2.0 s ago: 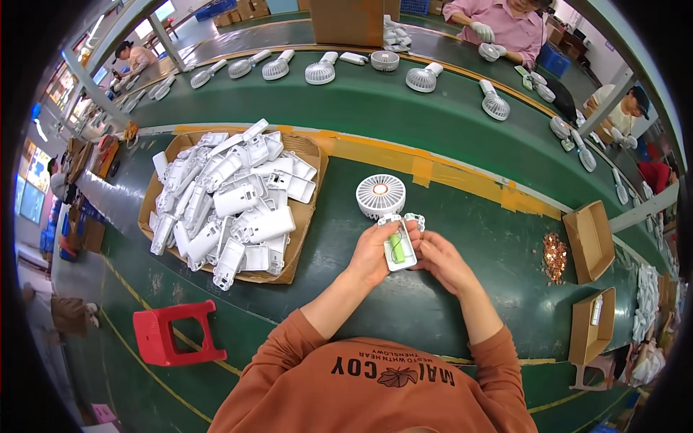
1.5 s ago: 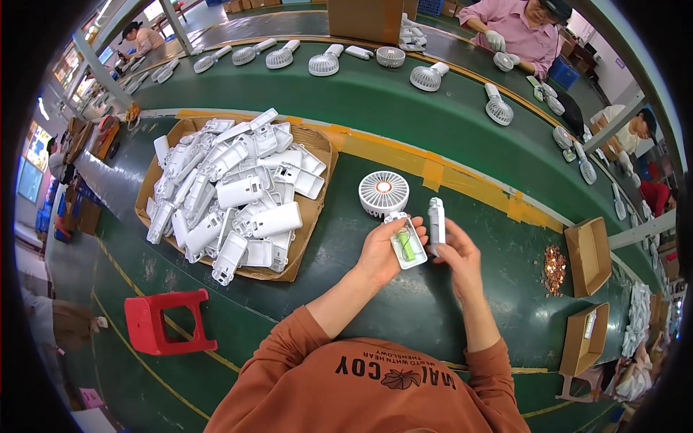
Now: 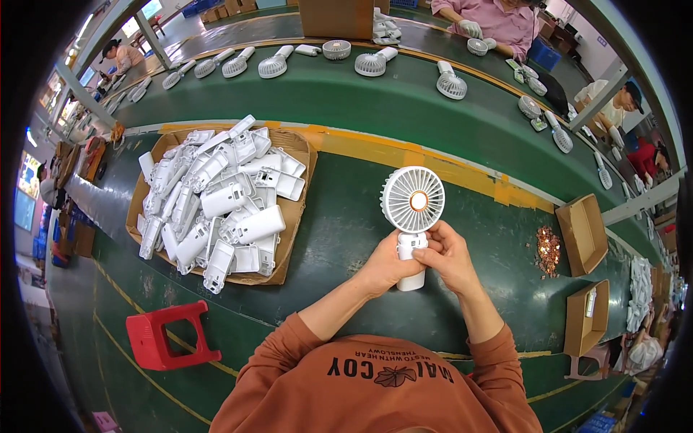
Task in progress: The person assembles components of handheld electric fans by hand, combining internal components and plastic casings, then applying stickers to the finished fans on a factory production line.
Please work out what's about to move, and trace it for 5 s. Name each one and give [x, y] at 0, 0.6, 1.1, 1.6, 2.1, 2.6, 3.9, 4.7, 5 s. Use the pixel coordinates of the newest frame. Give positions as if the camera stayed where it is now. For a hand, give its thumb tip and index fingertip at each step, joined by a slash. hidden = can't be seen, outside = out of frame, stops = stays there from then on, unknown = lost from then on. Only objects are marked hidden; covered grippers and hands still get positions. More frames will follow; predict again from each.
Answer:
white round fan head: [413, 199] [422, 259] [428, 160] [399, 121] [386, 115] [381, 119] [423, 63] stops
white handle casing with green battery: [410, 266] [383, 204] [423, 123] [400, 100] [387, 99] [385, 101] [430, 50] stops
white round fan head: [337, 50] [337, 50] [337, 50] [337, 50] [296, 38] [284, 45] [376, 170] [358, 162] [358, 162]
white handle casing with green battery: [307, 50] [307, 50] [307, 50] [307, 50] [278, 37] [273, 43] [404, 198] [394, 212] [394, 212]
white round fan head: [528, 107] [528, 107] [528, 107] [528, 107] [528, 107] [528, 107] [471, 105] [420, 195] [460, 187]
white handle casing with green battery: [538, 124] [538, 124] [538, 124] [538, 124] [538, 124] [538, 124] [460, 148] [434, 282] [397, 254]
left hand: [426, 264]/[424, 234] [401, 225]/[416, 213] [319, 74]/[318, 62] [308, 78]/[307, 80] [282, 46]/[271, 55] [293, 63]/[277, 62] [362, 192]/[358, 162] [450, 291]/[468, 275] [419, 234]/[428, 242]
right hand: [416, 252]/[416, 224] [445, 256]/[431, 252] [454, 201]/[453, 195] [452, 206]/[458, 194] [446, 207]/[452, 198] [446, 200]/[453, 195] [466, 141]/[468, 134] [458, 189]/[433, 192] [487, 195]/[469, 179]

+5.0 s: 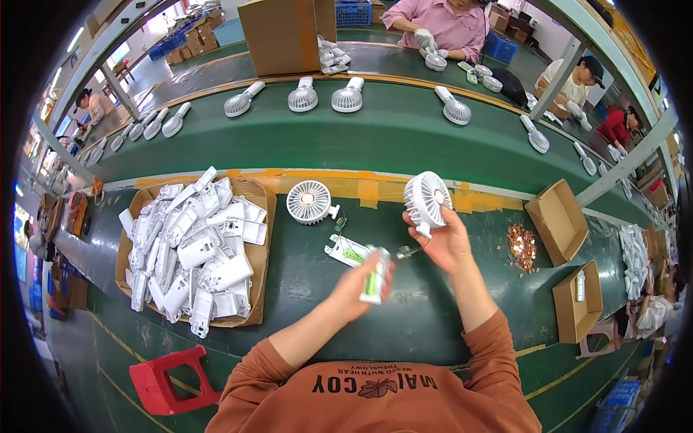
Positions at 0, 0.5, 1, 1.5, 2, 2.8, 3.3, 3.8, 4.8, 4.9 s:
white round fan head: [428, 200] [414, 220] [391, 220] [377, 209] [378, 215] [394, 227] [397, 224] [397, 236] [393, 225] [388, 227]
white handle casing with green battery: [375, 276] [394, 281] [379, 279] [389, 273] [390, 278] [392, 282] [388, 281] [384, 290] [388, 282] [381, 284]
left hand: [380, 259]/[391, 264] [403, 263]/[410, 261] [384, 243]/[395, 255] [383, 242]/[396, 243] [381, 244]/[394, 247] [385, 243]/[404, 259] [381, 234]/[401, 258] [382, 245]/[402, 264] [394, 248]/[402, 253] [392, 252]/[400, 258]
right hand: [440, 209]/[423, 196] [420, 237]/[411, 218] [410, 271]/[397, 256] [402, 276]/[394, 269] [402, 270]/[392, 259] [408, 262]/[403, 250] [406, 261]/[400, 248] [395, 283]/[389, 265] [402, 280]/[395, 269] [411, 277]/[401, 266]

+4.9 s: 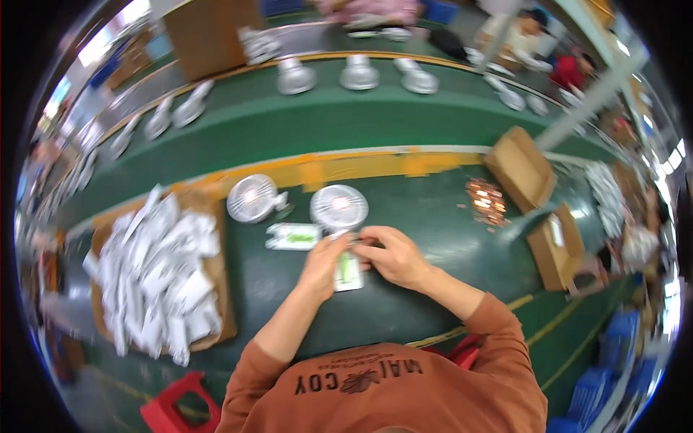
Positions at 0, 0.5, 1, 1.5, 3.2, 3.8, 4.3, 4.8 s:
white round fan head: [339, 208] [309, 203] [298, 205] [319, 198] [368, 187] [391, 266] [397, 228] [335, 101]
white handle casing with green battery: [346, 266] [323, 256] [317, 258] [349, 242] [384, 253] [350, 225] [368, 182] [341, 80]
white plastic handle cover: [557, 231] [556, 231] [568, 206] [380, 236] [356, 259] hidden hidden hidden
left hand: [346, 234]/[356, 237] [328, 225]/[345, 228] [330, 231]/[338, 228] [333, 225]/[341, 223] [382, 247]/[375, 221] [358, 247]/[364, 235] [343, 241]/[352, 216] [302, 268]/[294, 245]
right hand: [371, 256]/[358, 247] [560, 235]/[569, 228] [562, 215]/[566, 215] [399, 247]/[394, 223] [370, 241]/[366, 215] [405, 240]/[389, 226] [414, 223]/[404, 223] [403, 123]/[419, 119]

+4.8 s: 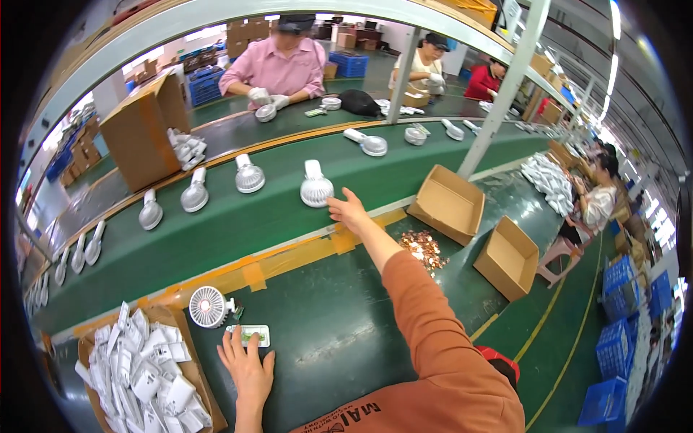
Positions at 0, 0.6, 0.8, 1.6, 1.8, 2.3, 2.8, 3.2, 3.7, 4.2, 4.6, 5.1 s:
white handle casing with green battery: [250, 336] [224, 322] [222, 323] [222, 323] [222, 323] [211, 324] [197, 338] [199, 341] [198, 351] stops
pile of small shiny copper pieces: [422, 250] [419, 248] [418, 249] [368, 279] [319, 305] [275, 341] stops
shallow brown cardboard tray: [447, 204] [447, 204] [447, 204] [447, 204] [447, 204] [447, 204] [429, 210] [301, 246] [287, 259] stops
white plastic handle cover: hidden hidden hidden hidden hidden hidden hidden hidden [156, 335] [196, 368] [275, 387] [292, 380]
left hand: [269, 356]/[256, 337] [240, 340]/[233, 323] [320, 326]/[306, 298] [380, 308]/[361, 260] [336, 334]/[311, 288] [269, 349]/[243, 319] [242, 352]/[223, 345] [246, 359]/[227, 349] [167, 345]/[166, 338] [176, 370]/[173, 360] [272, 377]/[274, 361] [287, 372]/[302, 363]
right hand: [328, 201]/[345, 191] [429, 239]/[432, 231] [427, 244]/[433, 225] [364, 281]/[364, 261] [317, 309]/[315, 287] [333, 265]/[328, 245] [417, 233]/[414, 228] [320, 288]/[309, 287] [313, 305]/[301, 297] [334, 328]/[330, 325] [326, 336]/[326, 332] [327, 336]/[326, 332]

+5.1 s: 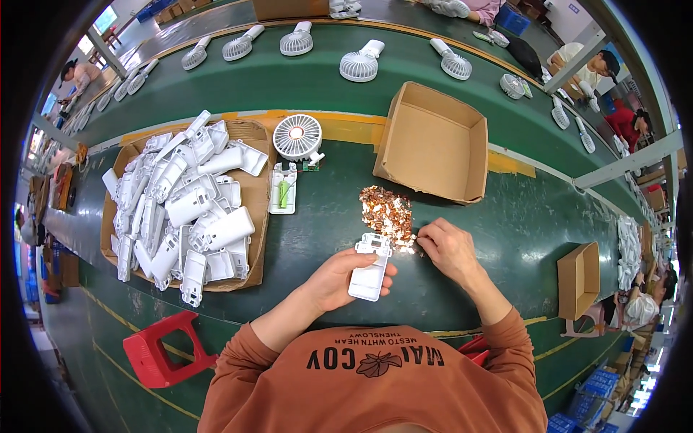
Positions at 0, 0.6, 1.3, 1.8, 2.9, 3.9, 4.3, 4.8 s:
white plastic handle cover: [369, 266] [381, 246] [391, 230] [389, 239] [389, 255] [444, 149] [450, 133] [447, 134]
white plastic handle cover: [226, 228] [226, 228] [226, 228] [226, 228] [226, 228] [226, 228] [232, 221] [324, 243]
left hand: [372, 255]/[389, 253] [392, 245]/[394, 230] [399, 255]/[402, 220] [395, 254]/[399, 220] [387, 249]/[389, 254] [302, 232]/[293, 204] [243, 236]/[237, 202] [320, 256]/[307, 226]
right hand: [423, 238]/[425, 234] [418, 233]/[420, 231] [399, 227]/[402, 227] [400, 226]/[405, 220] [396, 243]/[397, 234] [460, 141]/[457, 127] [465, 125]/[470, 108] [426, 253]/[427, 249]

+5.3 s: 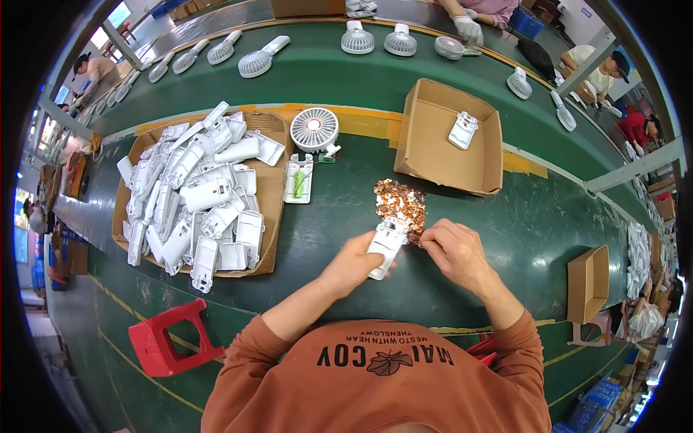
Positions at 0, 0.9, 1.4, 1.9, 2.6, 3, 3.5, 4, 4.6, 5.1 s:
white plastic handle cover: [386, 247] [396, 258] [396, 257] [389, 227] [439, 121] stops
white plastic handle cover: [204, 264] [204, 264] [204, 264] [204, 264] [195, 246] [345, 251] [347, 238] [391, 248] [392, 254] [397, 260]
left hand: [384, 261]/[395, 246] [398, 248]/[402, 256] [398, 252]/[401, 255] [383, 243]/[381, 239] [209, 265]/[203, 250] [332, 268]/[336, 264] [348, 253]/[340, 216] [396, 252]/[402, 234] [399, 253]/[406, 247] [396, 251]/[402, 256]
right hand: [426, 246]/[428, 242] [408, 241]/[407, 232] [407, 242]/[406, 232] [404, 213]/[402, 200] [458, 161]/[456, 157] [432, 234]/[433, 230] [432, 243]/[435, 241] [417, 238]/[420, 235] [402, 242]/[403, 229] [405, 244]/[406, 235]

